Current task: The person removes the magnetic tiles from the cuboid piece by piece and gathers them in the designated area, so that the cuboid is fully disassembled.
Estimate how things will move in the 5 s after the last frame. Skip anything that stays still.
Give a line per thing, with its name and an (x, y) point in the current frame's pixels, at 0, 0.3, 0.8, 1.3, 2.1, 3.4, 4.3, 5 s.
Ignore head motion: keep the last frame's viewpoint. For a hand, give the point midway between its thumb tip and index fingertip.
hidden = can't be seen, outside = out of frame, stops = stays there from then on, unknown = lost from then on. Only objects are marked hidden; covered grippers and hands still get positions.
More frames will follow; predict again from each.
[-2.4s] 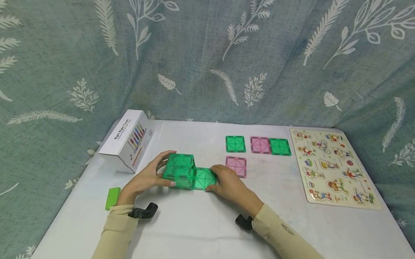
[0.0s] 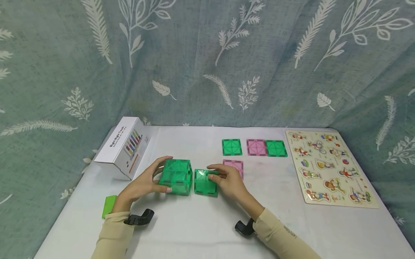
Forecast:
green square magnetic tile: (206, 182) (219, 175) (252, 164) (261, 169) (258, 172) stops
green square magnetic tile: (176, 168) (176, 168) (176, 167) (176, 167) (176, 167) (180, 170) (189, 180) (190, 180)
green square magnetic tile: (174, 186) (175, 186) (174, 185) (175, 185) (175, 186) (184, 189) (185, 196) (186, 196)
left hand: (165, 172) (165, 172) (164, 172) (163, 174) (162, 174) (165, 179) (179, 183) (181, 183)
right hand: (201, 172) (215, 163) (249, 152) (257, 156) (255, 159) (225, 164) (185, 174) (185, 173)

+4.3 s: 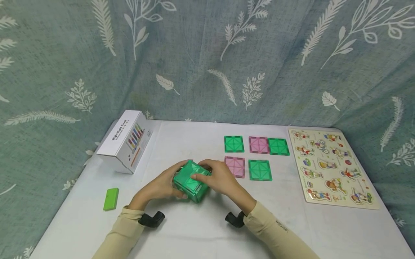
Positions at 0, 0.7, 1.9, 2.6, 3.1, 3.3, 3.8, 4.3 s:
green square magnetic tile: (191, 176) (192, 175) (189, 175) (250, 165) (288, 166) (287, 168) (284, 170) (284, 172)
green square magnetic tile: (187, 191) (187, 192) (187, 193) (188, 195) (195, 193) (196, 193) (202, 202) (203, 202)
green square magnetic tile: hidden hidden hidden (183, 176) (183, 180) (183, 181) (184, 196) (186, 198)
green square magnetic tile: hidden hidden (203, 189) (206, 187) (209, 180) stops
left hand: (181, 178) (183, 179) (182, 179) (179, 180) (182, 181) (181, 183) (179, 186) (185, 185)
right hand: (187, 170) (187, 169) (185, 172) (242, 165) (282, 167) (284, 169) (276, 171) (277, 172)

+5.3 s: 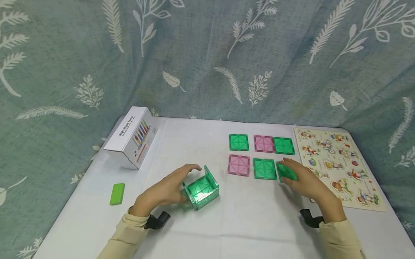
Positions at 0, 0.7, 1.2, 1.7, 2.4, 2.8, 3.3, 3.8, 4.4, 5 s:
green square magnetic tile: (207, 199) (212, 192) (217, 182) (217, 181) (217, 182) (217, 182) (219, 180) (224, 181) (227, 181) (236, 182)
green square magnetic tile: (190, 196) (195, 195) (205, 195) stops
green square magnetic tile: (211, 179) (210, 173) (205, 171) (205, 171) (205, 171) (205, 172) (204, 173) (204, 184) stops
left hand: (187, 185) (189, 191) (200, 193) (193, 182) (194, 185) (193, 192) (191, 194) (191, 192) (190, 195) (191, 196)
right hand: (271, 170) (230, 184) (213, 170) (205, 172) (205, 172) (205, 172) (210, 172) (219, 173) (225, 173) (233, 172)

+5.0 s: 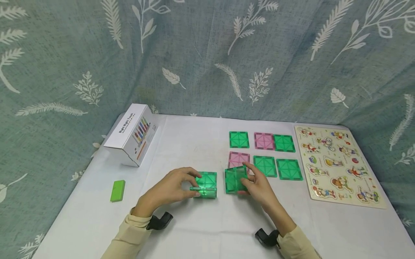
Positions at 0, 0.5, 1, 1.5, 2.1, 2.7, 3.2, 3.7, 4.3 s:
green square magnetic tile: (237, 180) (241, 188) stops
green square magnetic tile: (204, 192) (203, 192) (204, 193) (203, 193) (204, 194) (199, 201) (197, 201) (195, 202) (194, 203)
green square magnetic tile: (206, 183) (206, 183) (206, 183) (206, 183) (206, 184) (209, 191) (207, 195) (203, 199) (204, 198)
green square magnetic tile: (206, 185) (206, 185) (206, 185) (206, 185) (206, 186) (209, 192) (207, 197) hidden hidden
left hand: (191, 194) (191, 194) (191, 194) (191, 194) (191, 196) (187, 199) (184, 194) (179, 194) (176, 196)
right hand: (234, 170) (237, 176) (235, 176) (234, 177) (234, 179) (231, 172) (200, 195) (194, 199) (194, 200)

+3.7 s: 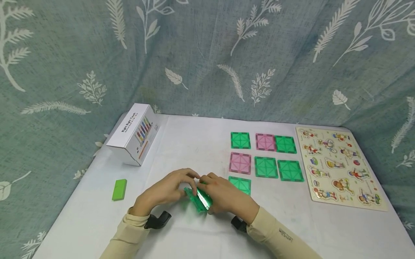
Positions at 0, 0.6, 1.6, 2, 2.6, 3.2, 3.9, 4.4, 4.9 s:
green square magnetic tile: (196, 201) (195, 203) (193, 199) (194, 198) (195, 196) (208, 190) (272, 182) (268, 189) (269, 190)
green square magnetic tile: (204, 199) (205, 198) (207, 196) (208, 196) (209, 197) (214, 199) (215, 192) (212, 192) (211, 192)
left hand: (181, 193) (177, 195) (179, 193) (179, 193) (187, 197) (192, 191) (210, 190) (207, 190) (206, 190)
right hand: (195, 199) (195, 200) (194, 197) (196, 197) (194, 199) (205, 189) (265, 181) (266, 192) (263, 196)

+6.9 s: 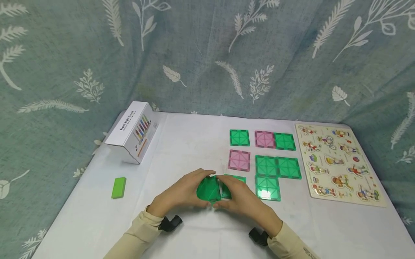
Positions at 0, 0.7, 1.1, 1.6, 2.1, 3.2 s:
green square magnetic tile: (209, 189) (212, 197) (213, 198) (220, 202) (264, 188) (296, 194)
green square magnetic tile: (209, 191) (208, 200) (207, 202) (206, 201) (226, 208) (238, 225)
left hand: (205, 187) (207, 192) (207, 192) (204, 185) (223, 204) (233, 227)
right hand: (208, 189) (208, 193) (211, 193) (218, 193) (262, 183) (294, 196)

